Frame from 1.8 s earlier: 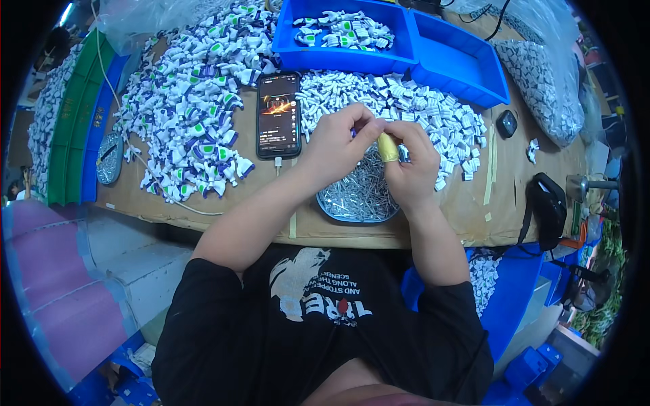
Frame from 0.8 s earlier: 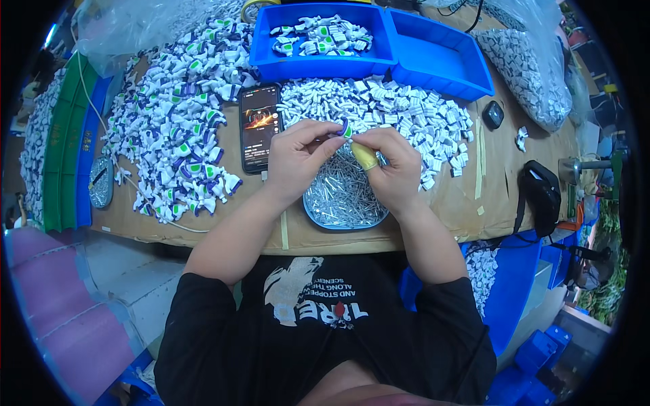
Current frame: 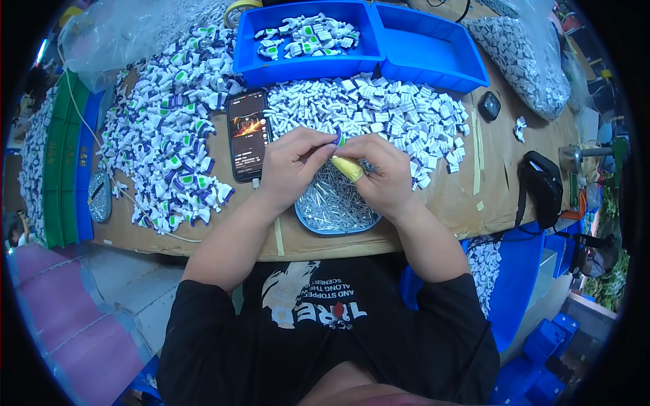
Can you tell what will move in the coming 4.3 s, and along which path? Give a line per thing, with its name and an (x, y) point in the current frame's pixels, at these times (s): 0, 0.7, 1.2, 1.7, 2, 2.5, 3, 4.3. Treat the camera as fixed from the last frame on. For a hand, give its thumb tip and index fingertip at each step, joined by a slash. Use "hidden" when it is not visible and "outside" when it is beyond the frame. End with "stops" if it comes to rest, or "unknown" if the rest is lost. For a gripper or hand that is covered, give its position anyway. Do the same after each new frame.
white, purple and green toy piece: (339, 138) (336, 136) (348, 139) (389, 110) (390, 109) (390, 108) (414, 103) (398, 106)
left hand: (330, 149)/(333, 138) (328, 154)/(326, 146) (328, 151)/(328, 136) (305, 137)/(303, 126) (306, 134)/(304, 127) (352, 173)/(351, 164) (275, 233)/(285, 226) (325, 194)/(326, 182)
right hand: (345, 160)/(342, 151) (340, 167)/(348, 157) (349, 162)/(345, 119) (392, 133)/(390, 99) (393, 133)/(390, 97) (392, 127)/(391, 95) (410, 113)/(411, 93) (401, 121)/(402, 89)

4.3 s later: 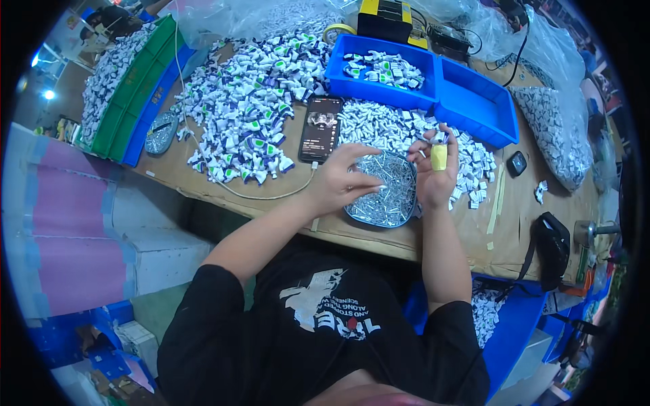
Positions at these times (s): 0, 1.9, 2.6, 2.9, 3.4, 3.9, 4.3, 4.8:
white, purple and green toy piece: (440, 137) (392, 151) (391, 153) (410, 145) (416, 143) (411, 147) (395, 157) (392, 160)
small white plastic part: hidden (381, 175) (381, 175) (380, 175) (376, 175) (385, 148) (383, 142) (384, 152)
left hand: (368, 188)/(372, 178) (383, 153)/(383, 147) (383, 154)/(385, 148) (386, 180)/(392, 162) (375, 182)/(379, 172) (383, 160)/(386, 151) (379, 145)/(381, 137) (376, 154)/(382, 145)
right hand: (439, 148)/(446, 126) (392, 167)/(389, 146) (391, 166)/(386, 147) (405, 156)/(410, 135) (416, 149)/(419, 135) (412, 153)/(417, 139) (392, 167)/(396, 152) (390, 170)/(394, 151)

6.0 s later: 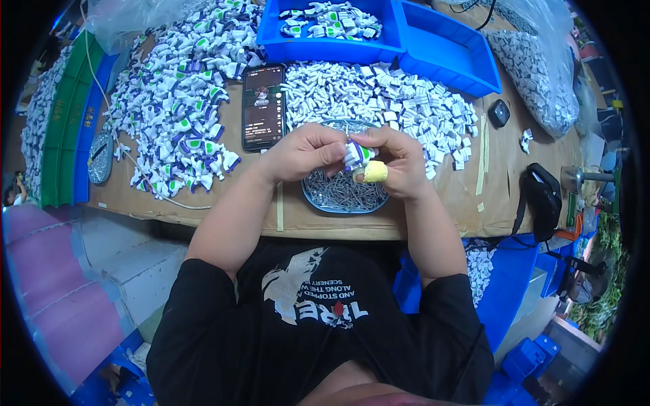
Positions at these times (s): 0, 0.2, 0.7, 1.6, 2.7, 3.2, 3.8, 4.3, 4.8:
white, purple and green toy piece: (360, 154) (361, 162) (361, 159) (389, 91) hidden hidden hidden hidden hidden
white, purple and green toy piece: hidden hidden hidden hidden (343, 102) (366, 127) (358, 119) (361, 122) (454, 105)
small white plastic part: (350, 155) (352, 163) (352, 160) (375, 76) hidden hidden hidden hidden hidden
left hand: (345, 148)/(341, 170) (344, 155)/(345, 178) (348, 150)/(352, 170) (237, 76)/(234, 63) (342, 107)/(339, 100) (359, 140)/(362, 130) (353, 131)/(355, 121) (354, 138)/(353, 129) (321, 104)/(324, 93)
right hand: (356, 181)/(352, 137) (356, 192)/(350, 148) (350, 196)/(349, 145) (388, 114)/(395, 71) (357, 172)/(339, 166) (376, 140)/(375, 123) (372, 140)/(367, 128) (364, 149)/(363, 133) (432, 118)/(452, 93)

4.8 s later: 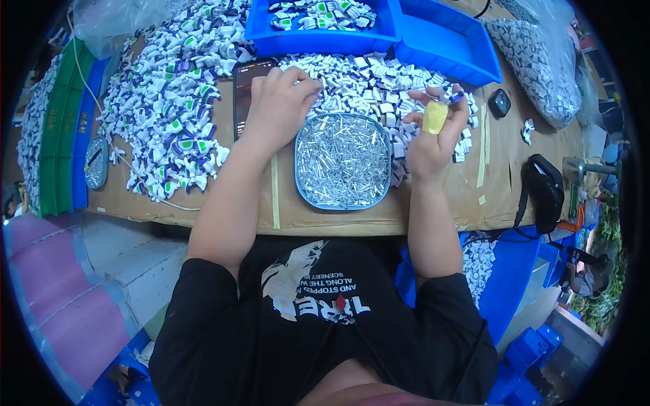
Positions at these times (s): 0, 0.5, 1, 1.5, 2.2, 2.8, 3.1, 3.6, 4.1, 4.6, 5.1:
white, purple and green toy piece: (453, 96) (415, 88) (391, 89) (396, 83) (403, 82) (408, 99) (359, 121) (364, 121) (367, 123) stops
left hand: (315, 98)/(317, 87) (331, 102)/(329, 94) (333, 100)/(329, 94) (341, 120)/(341, 112) (348, 138)/(345, 129) (356, 151)/(361, 138) (340, 114)/(341, 106) (348, 122)/(348, 112) (346, 127)/(351, 111) (339, 113)/(341, 100) (344, 119)/(348, 100)
right hand: (430, 109)/(451, 83) (402, 110)/(419, 77) (391, 117)/(395, 78) (393, 108)/(399, 73) (394, 104)/(407, 72) (398, 123)/(408, 77) (363, 139)/(359, 99) (359, 136)/(361, 105) (363, 137)/(362, 110) (360, 140)/(359, 115) (361, 141)/(361, 118)

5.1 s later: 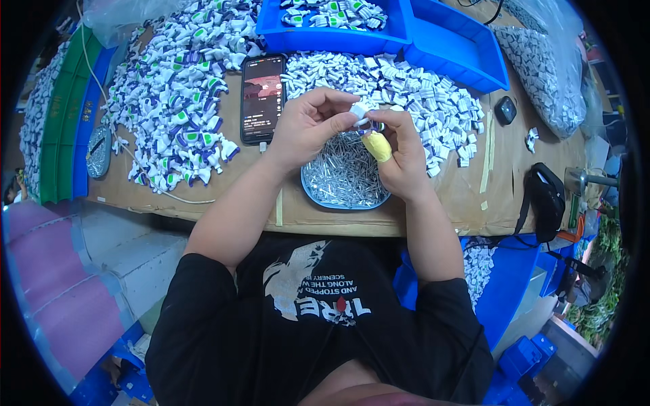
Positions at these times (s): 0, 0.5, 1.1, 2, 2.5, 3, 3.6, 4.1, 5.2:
white, purple and green toy piece: (372, 126) (366, 129) (371, 122) (367, 132) (371, 147) (366, 161) (370, 146) (370, 139) hidden
small white plastic part: (359, 111) (358, 117) (358, 119) (359, 129) (361, 148) (357, 163) (360, 147) (354, 135) hidden
left hand: (352, 117)/(356, 99) (350, 112)/(361, 103) (350, 113)/(360, 107) (351, 111)/(350, 108) (357, 144)/(350, 157) (360, 151)/(356, 172) (363, 147)/(354, 151) (356, 139)/(358, 130) (286, 70)/(282, 39)
right hand: (368, 140)/(369, 118) (368, 141)/(370, 126) (367, 139)/(377, 109) (358, 149)/(356, 117) (362, 177)/(367, 136) (356, 186)/(359, 148) (351, 155)/(364, 132) (370, 151)/(371, 131) (359, 158)/(372, 116)

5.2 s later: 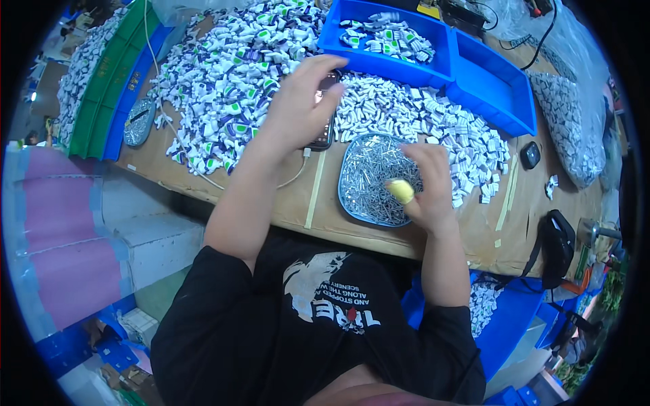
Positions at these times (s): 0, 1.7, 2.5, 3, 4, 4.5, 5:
white, purple and green toy piece: hidden (416, 149) (410, 139) (411, 141) (466, 128) (450, 141) (445, 166)
thin metal pin: hidden (417, 166) (406, 153) (404, 159) (430, 156) (443, 155) (436, 181)
left hand: (343, 86)/(342, 57) (410, 136)/(419, 137) (396, 152)/(397, 144) (400, 154)/(397, 144) (371, 122)/(369, 113) (375, 122)/(377, 113) (397, 132)/(399, 132)
right hand: (394, 178)/(411, 142) (410, 181)/(422, 177) (405, 168)/(416, 159) (407, 168)/(416, 160) (452, 146)/(470, 118) (436, 154)/(457, 123) (428, 190)/(454, 143)

